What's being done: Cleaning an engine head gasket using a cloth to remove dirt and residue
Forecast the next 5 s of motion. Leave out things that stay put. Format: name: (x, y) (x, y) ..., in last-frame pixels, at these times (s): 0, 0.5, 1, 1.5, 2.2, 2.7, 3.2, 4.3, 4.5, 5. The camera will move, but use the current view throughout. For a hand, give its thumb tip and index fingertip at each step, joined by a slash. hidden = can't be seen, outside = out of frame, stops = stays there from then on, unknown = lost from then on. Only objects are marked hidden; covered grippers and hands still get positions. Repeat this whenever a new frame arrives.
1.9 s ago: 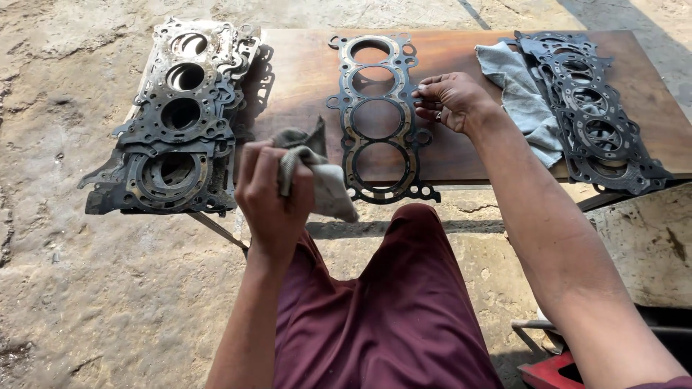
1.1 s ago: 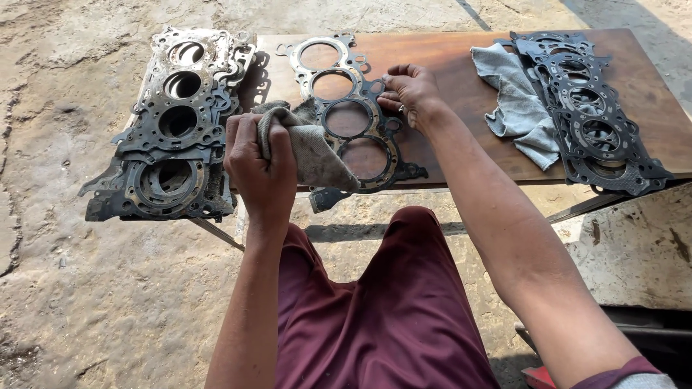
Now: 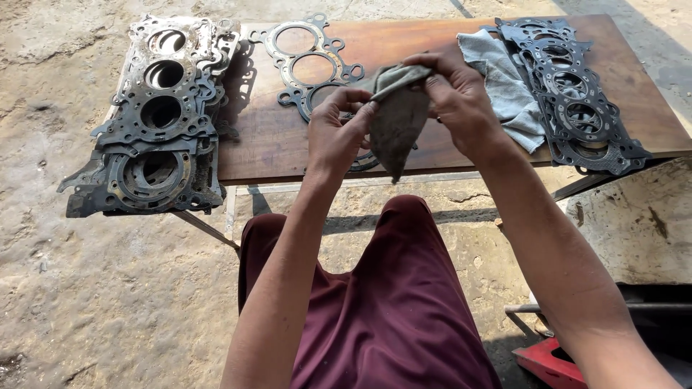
dirty grey-green rag: (398, 110) (513, 56) (442, 122) (454, 125) (450, 133) (430, 130) (441, 134) (442, 138) (447, 143) (448, 143)
left hand: (375, 105)/(375, 100) (375, 116)/(368, 110) (368, 134)/(339, 104) (388, 157)/(359, 109) (376, 150)/(348, 105) (362, 132)/(349, 103) stops
right hand: (424, 73)/(406, 63) (574, 19)/(570, 20) (412, 118)/(414, 101) (421, 110)/(409, 110) (407, 127)/(402, 115) (385, 136)/(372, 130) (403, 144)/(385, 135) (400, 144)/(384, 130) (410, 148)/(392, 135) (404, 144)/(390, 130)

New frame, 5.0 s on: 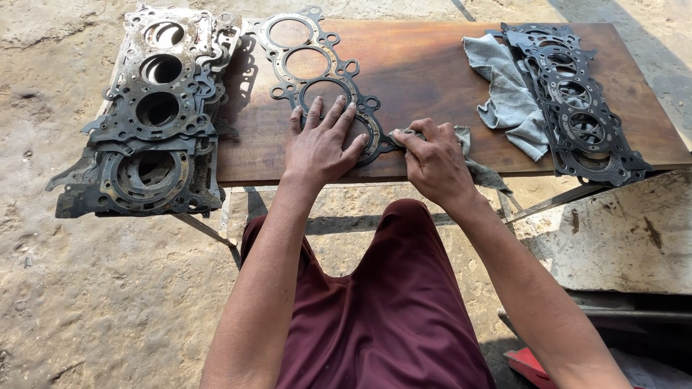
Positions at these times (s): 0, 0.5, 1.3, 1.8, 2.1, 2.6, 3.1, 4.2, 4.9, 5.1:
dirty grey-green rag: (454, 150) (458, 160) (448, 163) (444, 156) (455, 164) (448, 154) (459, 161) (450, 150) (442, 146) (431, 141)
right hand: (409, 150)/(395, 135) (417, 161)/(403, 146) (400, 168)/(389, 150) (393, 160)/(386, 137) (410, 174)/(397, 150) (394, 153)/(385, 132) (415, 166)/(403, 146) (402, 137)/(397, 132) (399, 132)/(394, 121) (377, 132)/(371, 124)

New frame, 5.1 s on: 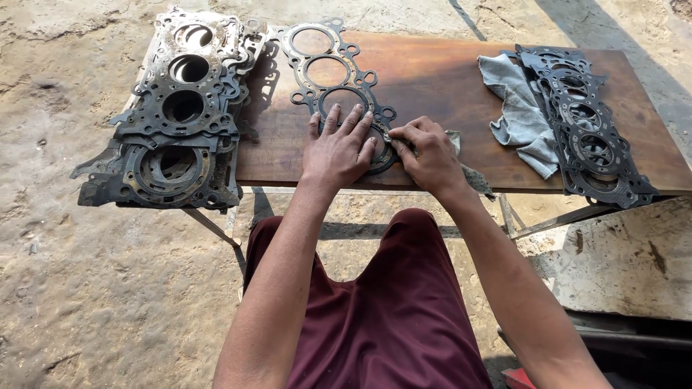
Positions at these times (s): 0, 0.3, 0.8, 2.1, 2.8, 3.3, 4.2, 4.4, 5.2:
dirty grey-green rag: (446, 153) (444, 157) (449, 173) (443, 169) (448, 166) (440, 175) (441, 166) (450, 153) (438, 146)
right hand: (392, 142)/(387, 134) (394, 146)/(389, 140) (403, 168)/(394, 163) (392, 155)/(386, 153) (398, 151)/(392, 151) (390, 166)/(381, 167) (392, 154)/(385, 159) (399, 138)/(393, 142) (392, 132)/(383, 133)

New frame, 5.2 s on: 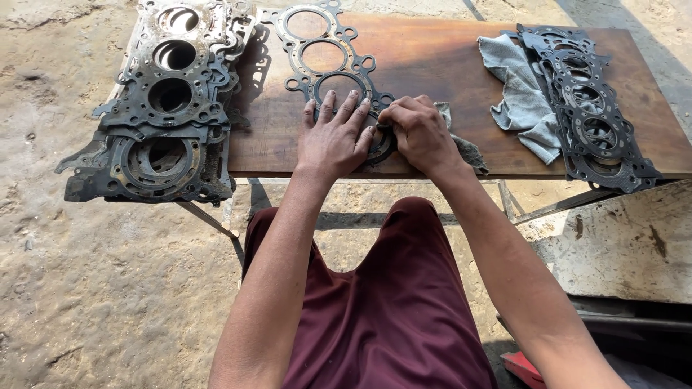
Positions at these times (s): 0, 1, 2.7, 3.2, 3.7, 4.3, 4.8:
dirty grey-green rag: (438, 132) (433, 124) (423, 139) (423, 139) (423, 139) (439, 140) (439, 129)
right hand: (390, 118)/(380, 120) (380, 107)/(370, 108) (559, 231)/(568, 251) unknown

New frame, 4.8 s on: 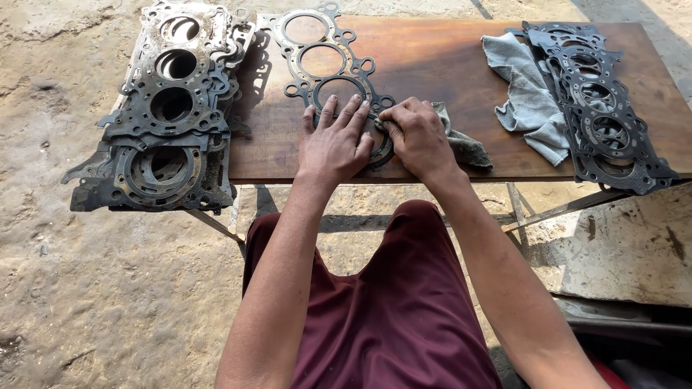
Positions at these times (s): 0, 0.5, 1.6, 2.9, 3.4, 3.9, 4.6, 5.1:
dirty grey-green rag: (440, 132) (439, 136) (441, 132) (463, 128) (462, 138) (457, 138) (444, 118) (446, 121)
left hand: (367, 137)/(366, 106) (368, 138)/(367, 106) (373, 132)/(366, 104) (411, 156)/(380, 105) (409, 156)/(379, 102) (409, 157)/(376, 99) (407, 159)/(373, 91) (407, 159)/(372, 90)
right hand: (384, 121)/(379, 117) (384, 122)/(379, 120) (382, 123)/(379, 122) (410, 114)/(404, 110) (406, 115)/(403, 114) (401, 118)/(398, 115) (390, 103)/(386, 100) (390, 101)/(385, 99)

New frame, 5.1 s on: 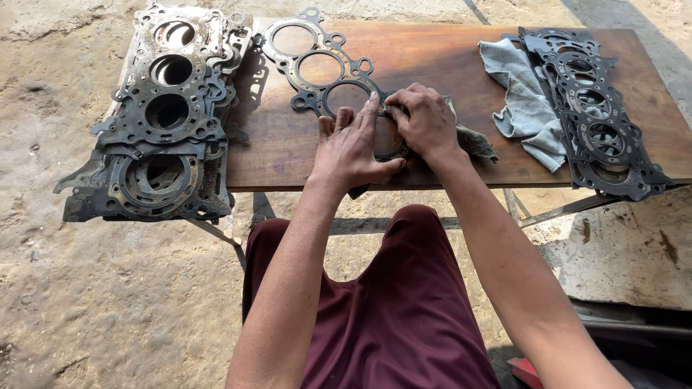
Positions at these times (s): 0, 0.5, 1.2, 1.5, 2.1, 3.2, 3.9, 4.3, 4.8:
dirty grey-green rag: (447, 126) (455, 135) (438, 110) (444, 122) (448, 121) (448, 128) (449, 139) (439, 112) (460, 148)
right hand: (390, 105)/(385, 103) (400, 112)/(395, 110) (385, 90)/(385, 88) (391, 102)/(391, 100) (397, 94)/(396, 93) (393, 102)/(391, 101) (394, 116)/(392, 112) (387, 88)/(387, 85) (402, 125)/(398, 123)

